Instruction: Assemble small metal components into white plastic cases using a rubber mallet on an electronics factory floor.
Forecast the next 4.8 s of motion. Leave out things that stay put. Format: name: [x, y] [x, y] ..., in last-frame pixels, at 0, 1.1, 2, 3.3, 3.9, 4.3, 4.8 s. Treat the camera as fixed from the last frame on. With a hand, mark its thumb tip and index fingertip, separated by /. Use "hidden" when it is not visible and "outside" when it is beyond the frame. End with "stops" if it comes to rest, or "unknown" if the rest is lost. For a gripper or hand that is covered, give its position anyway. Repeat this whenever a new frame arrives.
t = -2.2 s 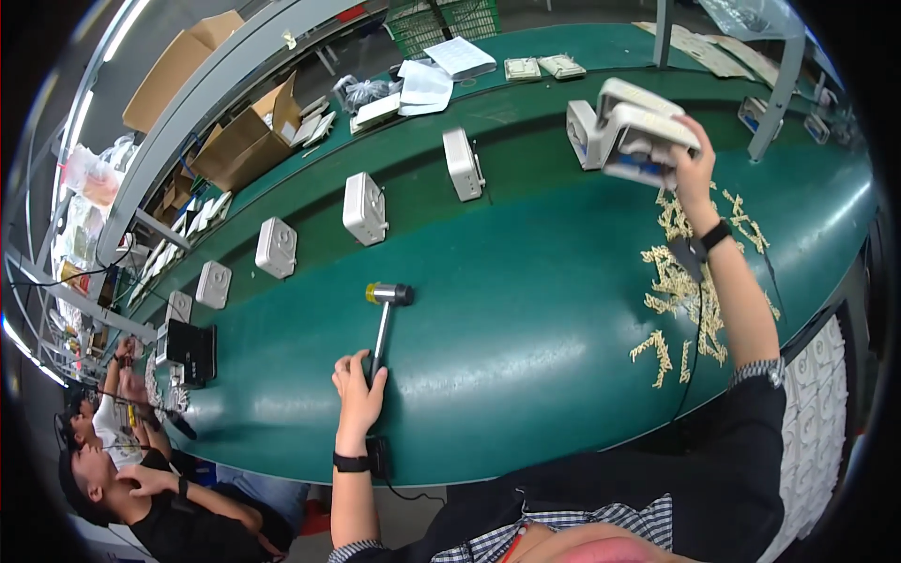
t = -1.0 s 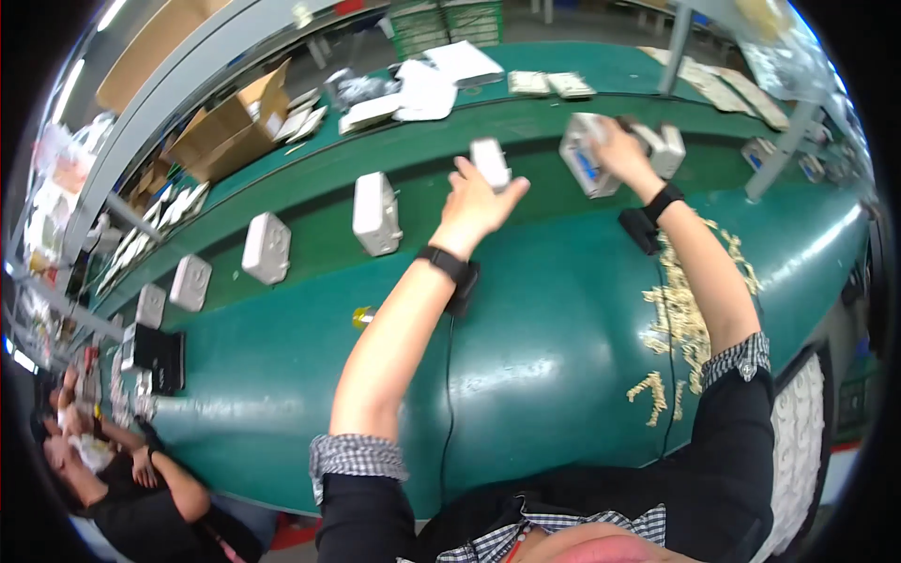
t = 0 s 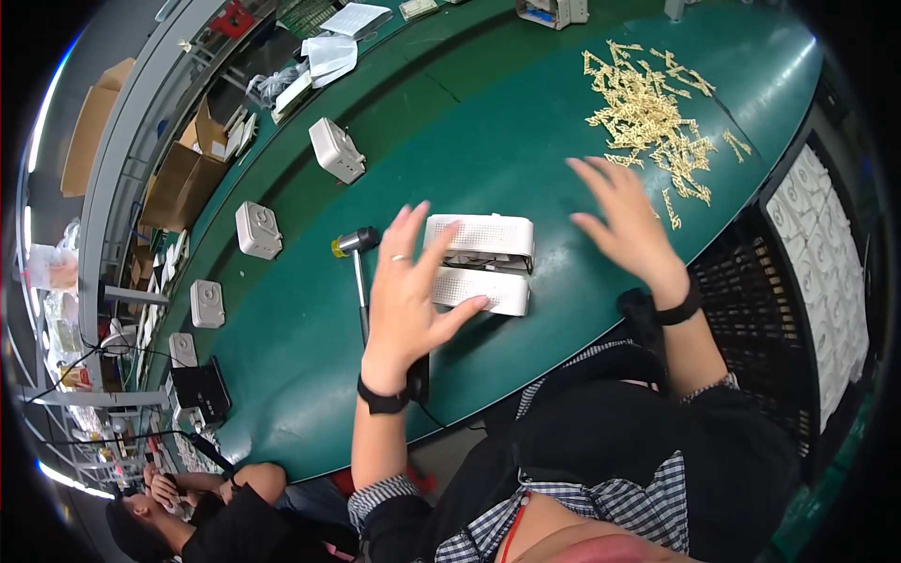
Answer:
white plastic case: [479, 291] [486, 286] [486, 286] [500, 287] [501, 287] [495, 283] [478, 280]
gold script logo badge: hidden [588, 205] [515, 256] [495, 293] [503, 291] [492, 284] [474, 281]
left hand: [477, 287]/[448, 224] [449, 240]/[456, 224] [463, 258]/[475, 235] [490, 307]/[492, 287] [500, 322]/[499, 292] [326, 371]/[422, 282] [323, 367]/[377, 291]
right hand: [586, 219]/[579, 166] [573, 208]/[553, 167] [532, 243]/[510, 235] [547, 296]/[517, 261] [549, 299]/[519, 272] [546, 283]/[515, 266] [515, 220]/[490, 185]

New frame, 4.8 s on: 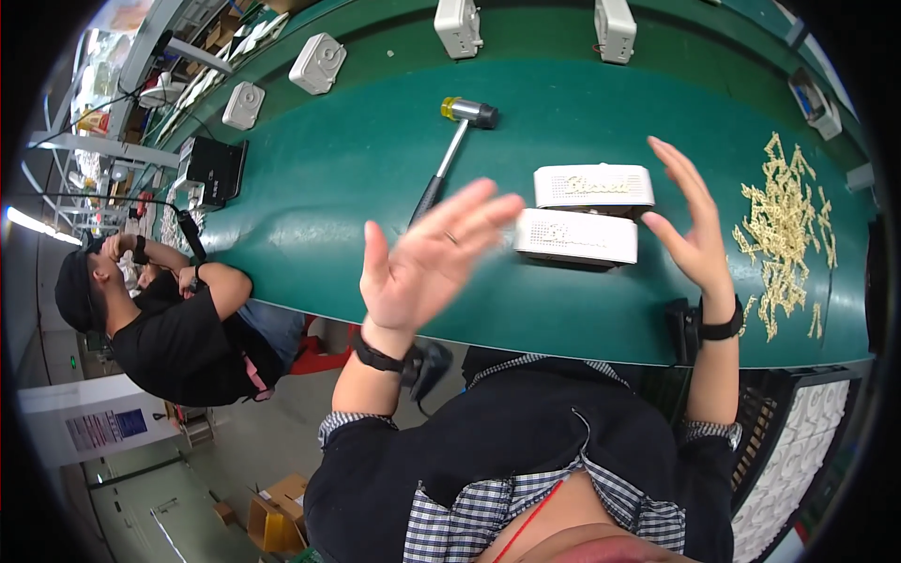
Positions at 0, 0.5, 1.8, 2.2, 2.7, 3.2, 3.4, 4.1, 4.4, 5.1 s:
rubber mallet with yellow and black head: [450, 152] [438, 145] [518, 156] [487, 139] [444, 308] [469, 269] [465, 240] [453, 187] [407, 169] hidden
white plastic case: [576, 238] [576, 238] [576, 238] [576, 238] [579, 237] [578, 234] [574, 230] [574, 206] [576, 209] [626, 51]
white plastic case: [593, 189] [587, 153] [586, 155] [591, 157] [588, 157] [588, 157] [588, 157] [588, 157] [586, 153] [660, 30]
white plastic case: [458, 25] [458, 25] [458, 25] [458, 25] [458, 25] [458, 25] [458, 25] [458, 25] [458, 25] [563, 9]
gold script logo badge: [597, 184] [591, 140] [585, 144] [592, 144] [589, 144] [589, 144] [589, 144] [589, 144] [579, 147] hidden
gold script logo badge: [574, 235] [574, 235] [574, 235] [574, 235] [577, 235] [572, 228] [571, 224] [571, 198] [571, 200] hidden
left hand: [378, 222]/[479, 179] [417, 214]/[400, 209] [468, 265]/[464, 286] [442, 276]/[440, 296] [438, 386]/[430, 384] [445, 368]/[434, 372] [438, 357]/[433, 364] [424, 298]/[423, 308] [392, 243]/[382, 244] [576, 17]/outside
right hand: [643, 214]/[646, 168] [625, 186]/[633, 144] [615, 187]/[626, 139] [625, 194]/[642, 148] [606, 268]/[621, 219] [603, 265]/[624, 218] [599, 262]/[623, 216] [604, 246]/[627, 199] [592, 233]/[607, 182] [639, 72]/[658, 46]

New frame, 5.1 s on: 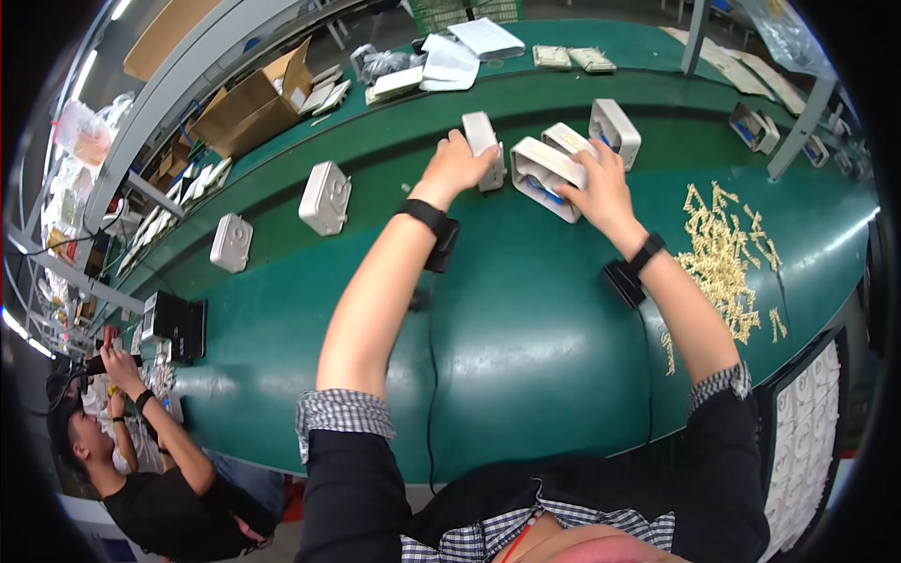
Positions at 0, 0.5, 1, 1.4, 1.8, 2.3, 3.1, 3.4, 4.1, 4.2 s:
white plastic case: [545, 179] [641, 187] stops
white plastic case: [572, 146] [596, 132] stops
white plastic case: [614, 134] [614, 118] [604, 249] [557, 350] [554, 337] [543, 336] [530, 340] stops
white plastic case: [483, 149] [470, 174] [509, 363] [534, 393] [553, 388] [555, 393] [529, 399] stops
gold script logo badge: hidden hidden hidden hidden hidden [655, 246] [509, 306] [528, 308] [533, 331] [532, 330]
gold script logo badge: hidden hidden hidden hidden hidden hidden [562, 279] [596, 275] [598, 293] [596, 292]
left hand: [495, 150]/[455, 138] [474, 187]/[434, 176] [504, 373]/[466, 361] [530, 366]/[528, 315] [553, 364]/[526, 311] [549, 376]/[514, 318] [513, 292]/[505, 301] [531, 300]/[521, 292] [516, 339]/[531, 330] [514, 339]/[533, 331]
right hand: [559, 190]/[572, 157] [594, 121]/[627, 102] [620, 264]/[629, 232] [648, 338]/[670, 302] [679, 309]/[680, 294] [655, 254]/[657, 250] [560, 301]/[569, 302] [555, 308]/[586, 301] [570, 321]/[595, 312] [564, 321]/[591, 311]

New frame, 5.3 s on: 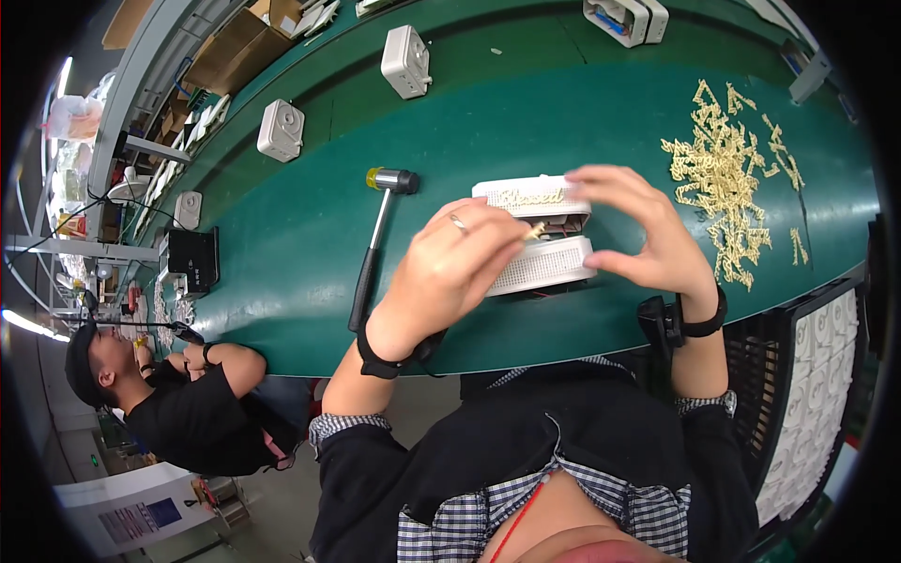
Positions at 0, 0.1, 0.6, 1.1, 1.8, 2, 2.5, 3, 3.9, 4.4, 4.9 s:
rubber mallet with yellow and black head: [380, 221] [380, 221] [380, 221] [380, 221] [380, 221] [382, 220] [320, 203] [380, 175] [430, 186] [410, 192] [357, 181]
white plastic case: [531, 201] [531, 201] [531, 201] [531, 201] [491, 153] [486, 154] stops
white plastic case: [535, 266] [537, 265] [539, 266] [538, 267] [491, 212] stops
gold script logo badge: [531, 197] [531, 197] [531, 197] [531, 197] [490, 147] [484, 148] [483, 152] [485, 149] [486, 157] [482, 154] [483, 149]
gold script logo badge: [529, 234] [536, 257] [543, 268] [539, 268] [488, 205] stops
left hand: [517, 244]/[522, 226] [525, 261]/[529, 247] [542, 283]/[549, 268] [519, 334]/[524, 272] [407, 220]/[383, 202] [383, 271]/[367, 270] [364, 264]/[376, 264] [385, 250]/[384, 259] [429, 258]/[420, 268] [399, 255]/[396, 263] [373, 267]/[378, 288]
right hand: [588, 253]/[580, 184] [590, 275]/[577, 231] [587, 285]/[578, 251] [589, 285]/[571, 258] [535, 146]/[529, 129] [528, 160]/[527, 136] [528, 177]/[526, 139] [527, 181]/[527, 141] [523, 183]/[525, 145] [522, 186]/[525, 146] [533, 177]/[539, 140]

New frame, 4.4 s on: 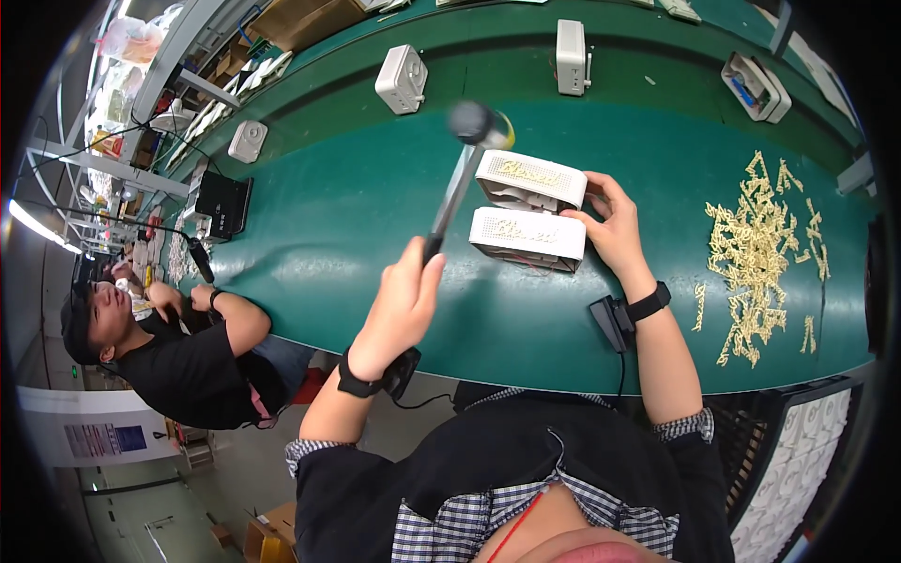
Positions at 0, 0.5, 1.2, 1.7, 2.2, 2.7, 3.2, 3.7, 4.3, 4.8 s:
rubber mallet with yellow and black head: [453, 194] [398, 184] [389, 255] [460, 294] [452, 282] [443, 272] [419, 214] [418, 200] [401, 195] [401, 195]
white plastic case: [531, 180] [533, 178] [533, 186] [533, 186] [533, 186] [533, 186] [535, 167] [601, 48] [617, 47] [617, 47]
white plastic case: [527, 238] [527, 238] [529, 246] [526, 247] [530, 245] [525, 244] [536, 212] [584, 61] [589, 52] [589, 52]
white plastic case: [572, 56] [572, 56] [572, 56] [572, 56] [572, 56] [572, 56] [572, 56] [572, 56] [639, 66] [583, 89]
white plastic case: [401, 79] [401, 79] [401, 79] [401, 79] [401, 79] [401, 79] [401, 79] [401, 79] [445, 61] [464, 65]
gold script logo badge: [525, 231] [525, 231] [527, 240] [526, 243] [528, 244] [520, 238] [530, 202] hidden hidden hidden
left hand: [429, 254]/[424, 261] [402, 261]/[401, 281] [402, 338]/[395, 343] [429, 341]/[423, 340] [436, 346]/[424, 344] [430, 333]/[422, 335] [404, 264]/[395, 271] [406, 245]/[400, 230] [496, 74]/[451, 58] [510, 78]/[485, 78]
right hand: [562, 213]/[574, 175] [575, 208]/[589, 173] [561, 262]/[571, 215] [558, 267]/[570, 218] [558, 269]/[572, 226] [559, 267]/[575, 228] [562, 236]/[575, 195] [586, 63]/[617, 56] [679, 62]/[699, 64] [708, 106]/[713, 90]

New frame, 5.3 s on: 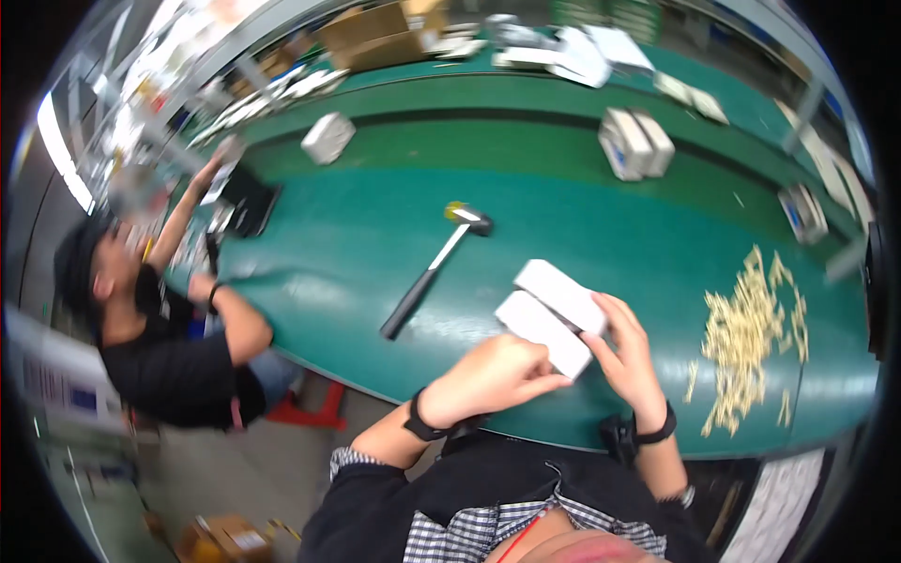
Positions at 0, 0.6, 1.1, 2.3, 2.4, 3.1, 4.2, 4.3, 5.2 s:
white plastic case: [560, 296] [594, 296] hidden [580, 292] [580, 292] [575, 293] [560, 293] stops
white plastic case: [543, 334] [566, 334] hidden [548, 339] stops
gold script logo badge: hidden [685, 365] [655, 342] [559, 296] stops
gold script logo badge: hidden hidden hidden hidden hidden [726, 358] [621, 282] [601, 276] [557, 339]
left hand: [562, 387]/[546, 354] [570, 348]/[577, 290] unknown
right hand: [593, 336]/[601, 292] [689, 369]/[694, 361] [702, 339]/[706, 339] [703, 345]/[719, 330] [707, 348]/[723, 334] [722, 356]/[729, 343] [624, 285]/[625, 255] [603, 283]/[605, 254] unknown

